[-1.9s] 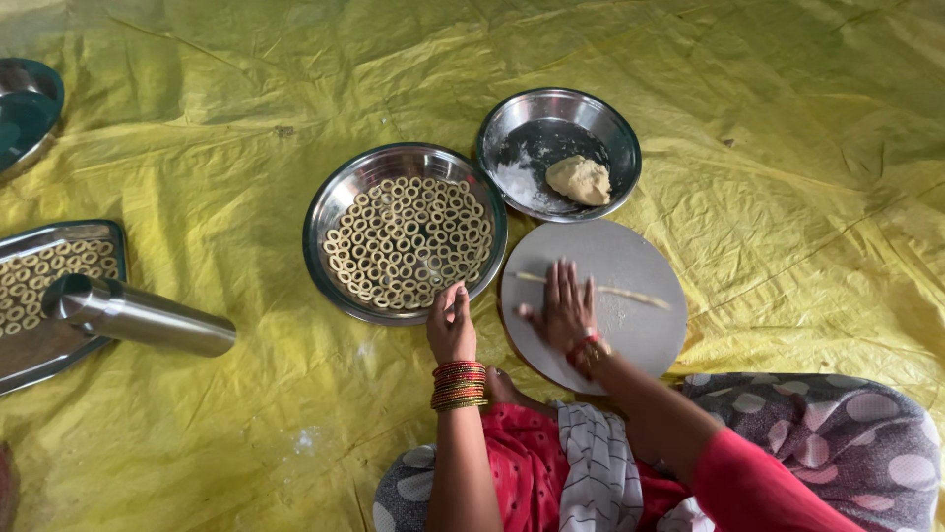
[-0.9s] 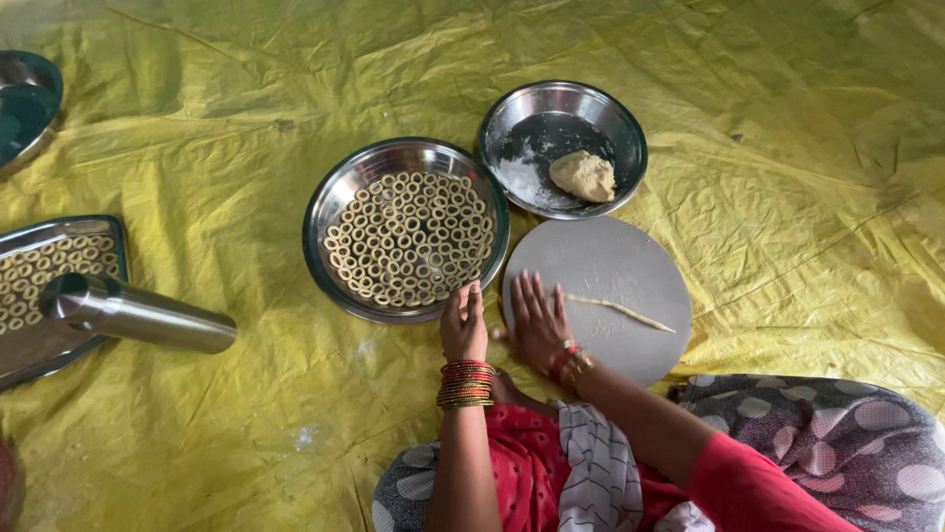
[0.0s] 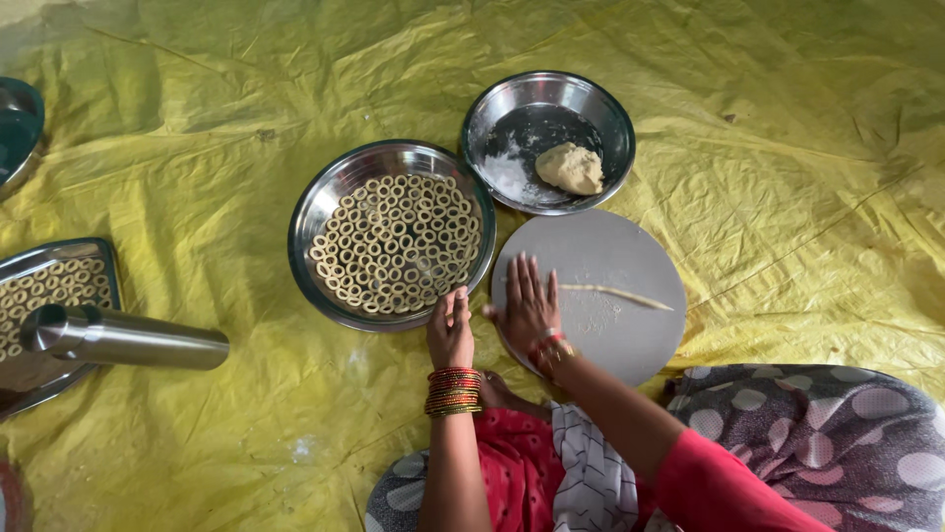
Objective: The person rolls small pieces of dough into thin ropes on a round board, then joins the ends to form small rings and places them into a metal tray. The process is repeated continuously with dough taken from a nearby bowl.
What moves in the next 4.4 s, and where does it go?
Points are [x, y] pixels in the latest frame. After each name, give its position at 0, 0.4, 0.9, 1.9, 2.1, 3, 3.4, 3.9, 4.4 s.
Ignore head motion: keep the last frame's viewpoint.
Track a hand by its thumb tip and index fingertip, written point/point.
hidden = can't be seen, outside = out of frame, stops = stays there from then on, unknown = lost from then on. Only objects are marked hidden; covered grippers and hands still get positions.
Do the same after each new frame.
right hand: [484, 306]/[517, 259] [483, 341]/[503, 290] [486, 348]/[505, 297] [510, 347]/[537, 293] [509, 291]/[543, 244] [519, 347]/[551, 295] [515, 307]/[550, 260] [500, 351]/[520, 298] [483, 349]/[501, 295]

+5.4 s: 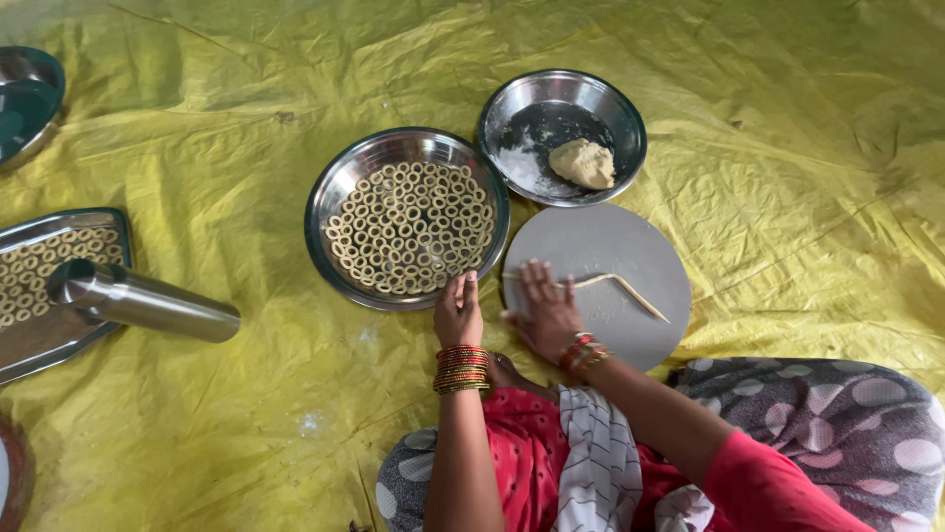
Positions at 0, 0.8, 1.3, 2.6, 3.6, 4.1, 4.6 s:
thin dough rope: [591, 279] [619, 283] [630, 277] [625, 279] stops
right hand: [503, 316]/[523, 266] [698, 273]/[697, 272] [629, 218]/[627, 217] [507, 317]/[532, 267] [519, 284]/[547, 237] [519, 292]/[549, 246] [533, 353]/[565, 299]

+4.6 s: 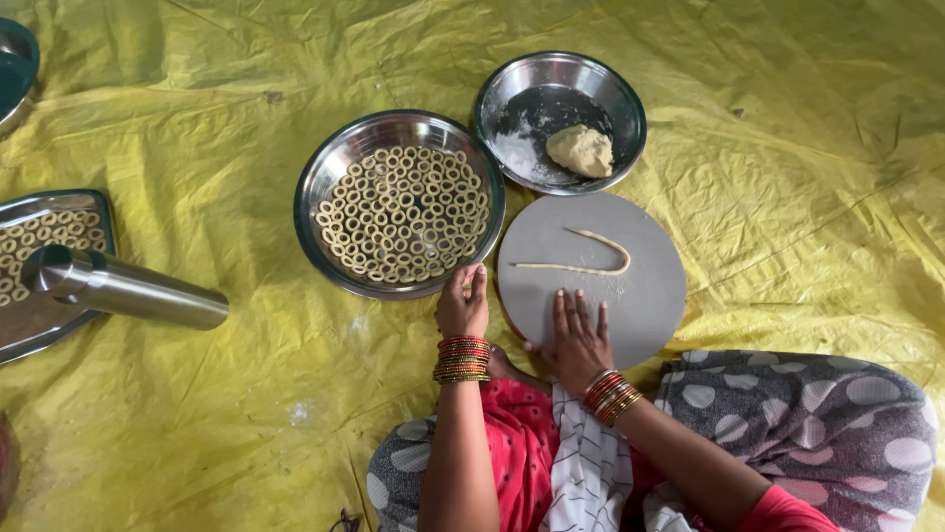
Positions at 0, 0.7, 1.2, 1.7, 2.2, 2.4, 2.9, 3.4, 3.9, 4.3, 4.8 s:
thin dough rope: [617, 272] [617, 277] [618, 273] [610, 273] [570, 285] [574, 284] [594, 259] [606, 277] stops
left hand: [480, 268]/[479, 265] [482, 270]/[479, 270] [483, 272]/[480, 271] [501, 285]/[495, 284] [506, 289]/[507, 273] [500, 290]/[496, 267] [511, 282]/[510, 282] [529, 270]/[526, 264] [552, 273]/[552, 249] [554, 274]/[567, 246] [543, 280]/[567, 254]
right hand: [527, 345]/[561, 292] [532, 318]/[567, 274] [524, 277]/[557, 237] [517, 274]/[552, 231] [572, 301]/[583, 271] [584, 287]/[585, 270] [560, 287]/[556, 265] [554, 293]/[553, 278] [562, 284]/[554, 276] stops

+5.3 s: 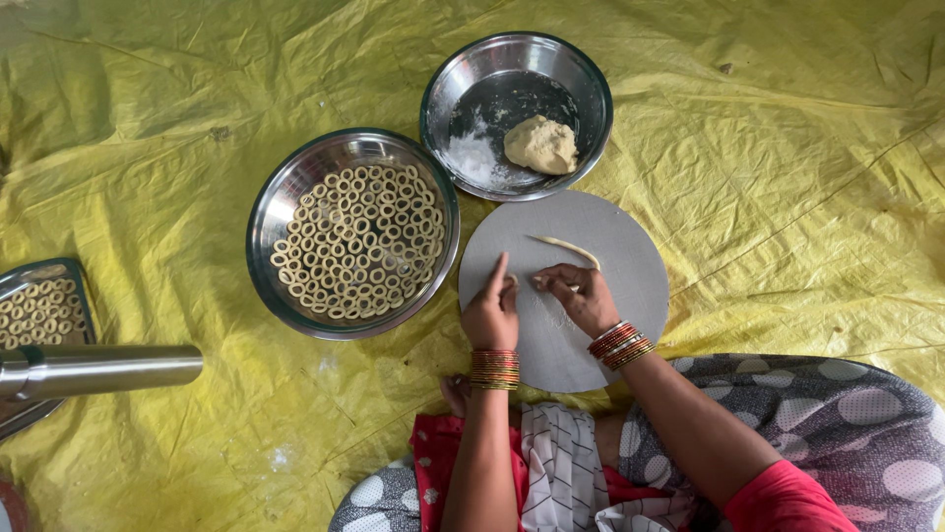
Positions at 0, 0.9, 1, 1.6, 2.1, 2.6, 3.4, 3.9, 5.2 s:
thin dough rope: [595, 263] [595, 268] [596, 269] [590, 262] [604, 284] [604, 284] [604, 284] [604, 284] [559, 290]
round steel tray of dough rings: [353, 233] [353, 233] [353, 233] [353, 233] [353, 233] [353, 233] [351, 282] [367, 282] [362, 258]
small dough ring: [511, 281] [507, 279] [507, 276] [510, 279] [522, 314] [536, 339] [556, 326] [466, 276] hidden
left hand: [509, 287]/[502, 255] [515, 283]/[497, 261] [508, 281]/[494, 260] [498, 280]/[492, 254] [508, 308]/[509, 284] [475, 309]/[466, 298] [305, 353]/[291, 356] [291, 354]/[286, 343] [321, 350]/[263, 330]
right hand: [548, 285]/[537, 278] [530, 311]/[526, 290] [533, 304]/[529, 286] [543, 282]/[535, 268] [542, 317]/[529, 310] [547, 343]/[543, 333] [568, 331]/[564, 318] [477, 275]/[475, 263] [542, 252]/[544, 248]

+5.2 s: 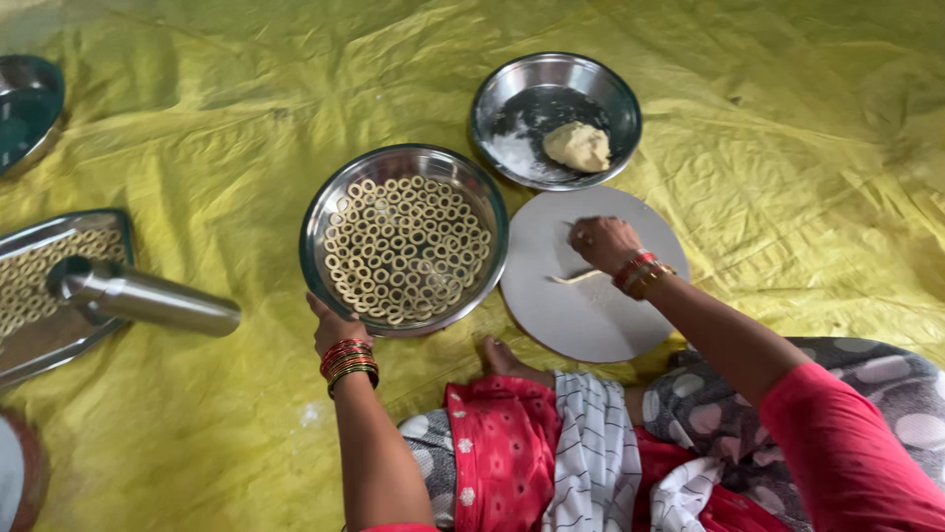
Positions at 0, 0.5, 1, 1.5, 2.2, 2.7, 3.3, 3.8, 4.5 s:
thin dough rope: [588, 273] [604, 263] [617, 257] [613, 245] [619, 260] [618, 271] [621, 265] [624, 266] [617, 268]
left hand: [358, 319]/[302, 295] [539, 270]/[539, 246] [527, 303]/[513, 275] [530, 347]/[508, 314] [544, 337]/[532, 301] [530, 323]/[503, 300] [527, 322]/[506, 302] [529, 321]/[510, 310] [512, 311]/[508, 308]
right hand: [573, 241]/[573, 239] [611, 262]/[603, 251] [550, 328]/[566, 268] [531, 285]/[556, 230] [578, 333]/[589, 273] [592, 350]/[604, 290] [575, 349]/[593, 287] [562, 347]/[579, 286] [563, 360]/[574, 301]

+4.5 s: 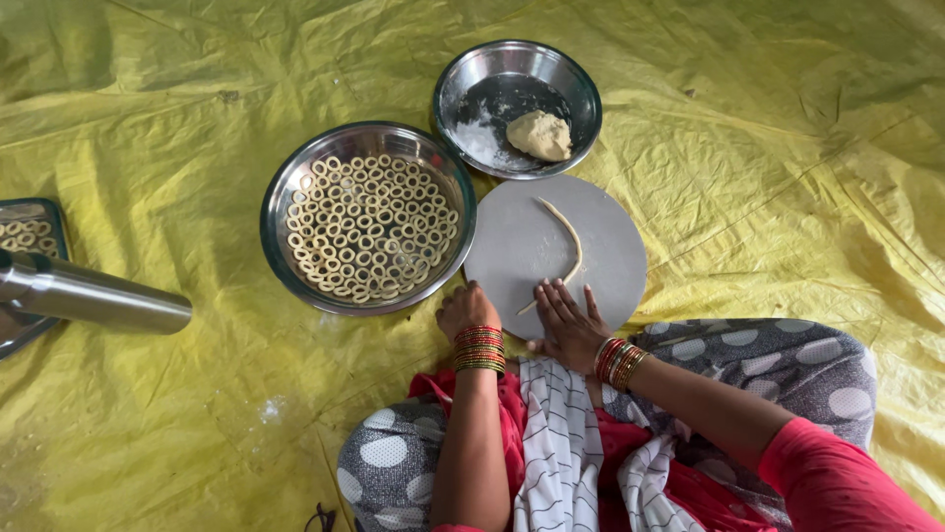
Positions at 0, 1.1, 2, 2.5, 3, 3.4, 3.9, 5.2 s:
thin dough rope: [579, 254] [582, 251] [578, 254] [569, 248] [568, 244] stops
left hand: [478, 298]/[474, 295] [475, 296]/[470, 290] [474, 296]/[469, 286] [494, 295]/[495, 292] [515, 280]/[513, 274] [518, 265]/[508, 249] [529, 262]/[520, 236] [515, 263]/[480, 240]
right hand: [528, 344]/[538, 287] [507, 352]/[520, 295] [494, 326]/[494, 274] [551, 281]/[543, 257] [533, 286]/[526, 273] [536, 280]/[532, 265] stops

